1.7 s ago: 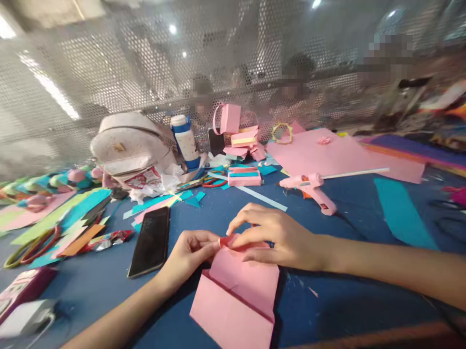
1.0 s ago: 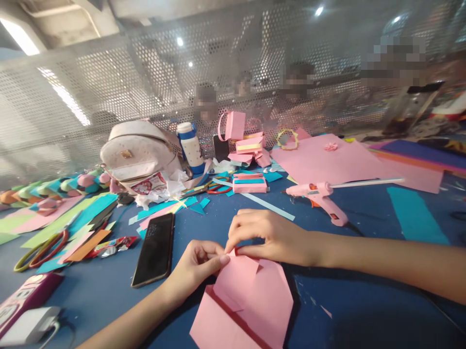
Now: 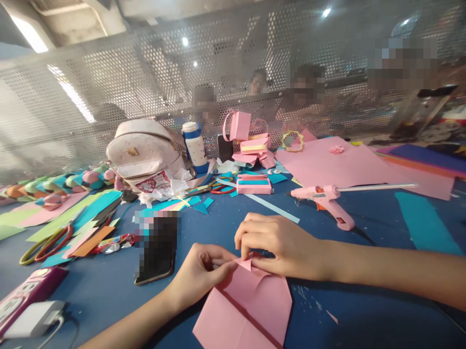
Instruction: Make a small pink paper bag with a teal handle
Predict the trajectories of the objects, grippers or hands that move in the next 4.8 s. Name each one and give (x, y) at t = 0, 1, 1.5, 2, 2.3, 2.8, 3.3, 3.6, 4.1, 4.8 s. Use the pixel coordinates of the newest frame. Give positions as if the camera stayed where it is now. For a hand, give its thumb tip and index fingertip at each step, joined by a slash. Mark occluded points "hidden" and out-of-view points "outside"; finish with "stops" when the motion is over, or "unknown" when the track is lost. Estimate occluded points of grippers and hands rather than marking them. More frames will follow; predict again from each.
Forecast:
pink paper bag with flap: (244, 305) (243, 302) (237, 271) (243, 257) (247, 261) (244, 249) (248, 245) (251, 246) (250, 244) (261, 244)
left hand: (241, 262)/(243, 269) (238, 255)/(241, 261) (215, 236)/(215, 227) (229, 238)/(222, 232) (235, 237)/(225, 245) (237, 245)/(227, 253) (245, 246)/(235, 252) (254, 249)/(250, 255) (242, 237)/(234, 245) (242, 227)/(239, 223)
right hand: (246, 256)/(246, 261) (241, 264)/(245, 255) (231, 228)/(232, 227) (231, 228)/(232, 234) (236, 257)/(236, 238) (246, 260)/(248, 248) (248, 246)/(251, 245) (247, 242)/(250, 240) (246, 242)/(247, 237) (249, 214)/(245, 197)

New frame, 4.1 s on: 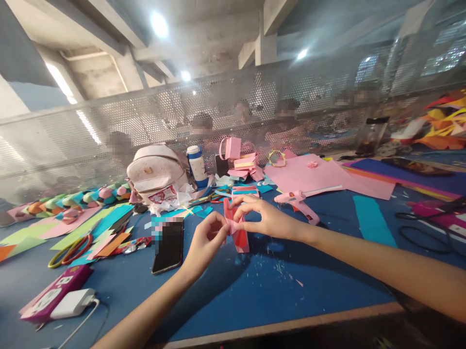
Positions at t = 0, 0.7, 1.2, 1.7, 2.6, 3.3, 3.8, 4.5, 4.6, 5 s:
pink paper bag with flap: (238, 229) (246, 230) (239, 236) (232, 236) (227, 234) (226, 232) (226, 232) (230, 232) stops
left hand: (232, 223)/(228, 232) (233, 219)/(232, 218) (228, 209)/(227, 213) (220, 209)/(218, 209) (217, 208)/(218, 215) (217, 209)/(216, 216) (217, 212)/(222, 209) (224, 215)/(223, 212) (221, 211)/(221, 217) (220, 213)/(220, 219)
right hand: (235, 228)/(237, 226) (238, 210)/(234, 198) (235, 206)/(235, 207) (234, 208)/(234, 206) (223, 204)/(223, 203) (225, 204)/(223, 204) (226, 202)/(223, 200) (227, 208)/(222, 203) (226, 210)/(220, 205) (226, 210)/(220, 201)

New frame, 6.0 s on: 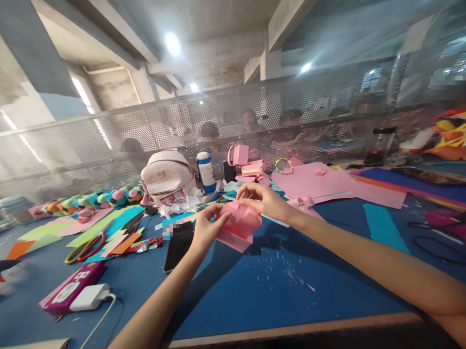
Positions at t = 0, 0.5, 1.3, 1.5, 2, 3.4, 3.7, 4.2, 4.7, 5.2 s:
pink paper bag with flap: (237, 227) (242, 230) (238, 228) (238, 228) (239, 231) (240, 233) stops
right hand: (239, 201)/(237, 200) (237, 202)/(240, 207) (238, 211)/(240, 205) (238, 211)/(238, 204) (240, 211)/(236, 212) (245, 211)/(231, 210) (242, 215)/(231, 212) (241, 213)/(238, 216) (238, 213)/(232, 213) (240, 211)/(235, 213)

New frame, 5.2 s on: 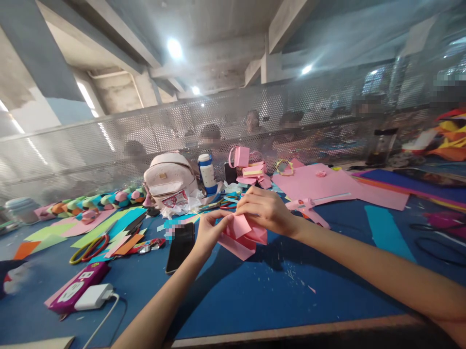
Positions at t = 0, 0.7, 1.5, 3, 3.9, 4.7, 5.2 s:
pink paper bag with flap: (242, 237) (241, 237) (240, 236) (240, 236) (234, 231) stops

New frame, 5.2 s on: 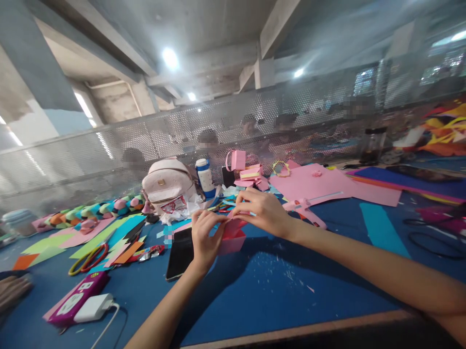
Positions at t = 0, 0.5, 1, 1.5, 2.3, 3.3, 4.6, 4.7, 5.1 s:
pink paper bag with flap: (232, 236) (232, 234) (232, 234) (233, 235) (237, 235) (240, 235) (240, 265) stops
pink hot glue gun: (301, 206) (301, 206) (301, 206) (301, 206) (301, 206) (301, 206) (308, 200) (308, 201) (292, 212)
left hand: (227, 219)/(229, 222) (227, 219)/(229, 218) (227, 216)/(229, 216) (228, 218)/(230, 220) (227, 215)/(227, 217) (224, 213)/(226, 215) (249, 243)/(262, 247) (249, 243)/(261, 248) (255, 244)/(261, 249)
right hand: (233, 216)/(232, 214) (233, 211)/(234, 214) (233, 210)/(236, 214) (232, 215)/(234, 215) (237, 198)/(239, 203) (236, 210)/(243, 213) (306, 209)/(306, 216) (307, 211)/(306, 218) (293, 221)/(292, 231)

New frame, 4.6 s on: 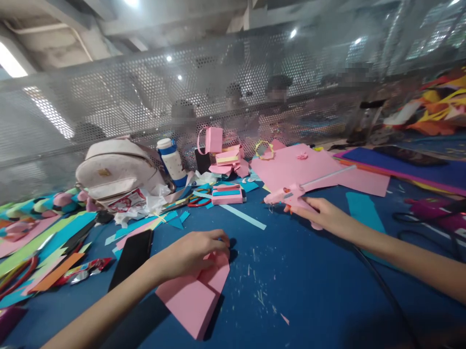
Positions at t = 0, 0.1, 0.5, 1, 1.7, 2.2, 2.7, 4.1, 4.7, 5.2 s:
pink hot glue gun: (293, 198) (293, 200) (271, 220) (250, 233) (249, 239) (249, 234) (249, 233) (272, 214) (286, 211) (292, 201)
left hand: (212, 257)/(229, 262) (212, 257)/(227, 263) (219, 260)/(227, 264) (211, 258)/(217, 265) (209, 258)/(217, 264) (209, 259)/(220, 263) (209, 258)/(220, 263) (214, 270)/(217, 269) (214, 273)/(219, 271) (208, 279)/(218, 274)
right hand: (289, 208)/(287, 213) (289, 210)/(287, 215) (270, 229)/(269, 237) (249, 242)/(256, 255) (249, 248)/(258, 262) (249, 243)/(264, 256) (249, 243)/(263, 256) (269, 223)/(272, 234) (282, 218)/(283, 229) (289, 209)/(291, 211)

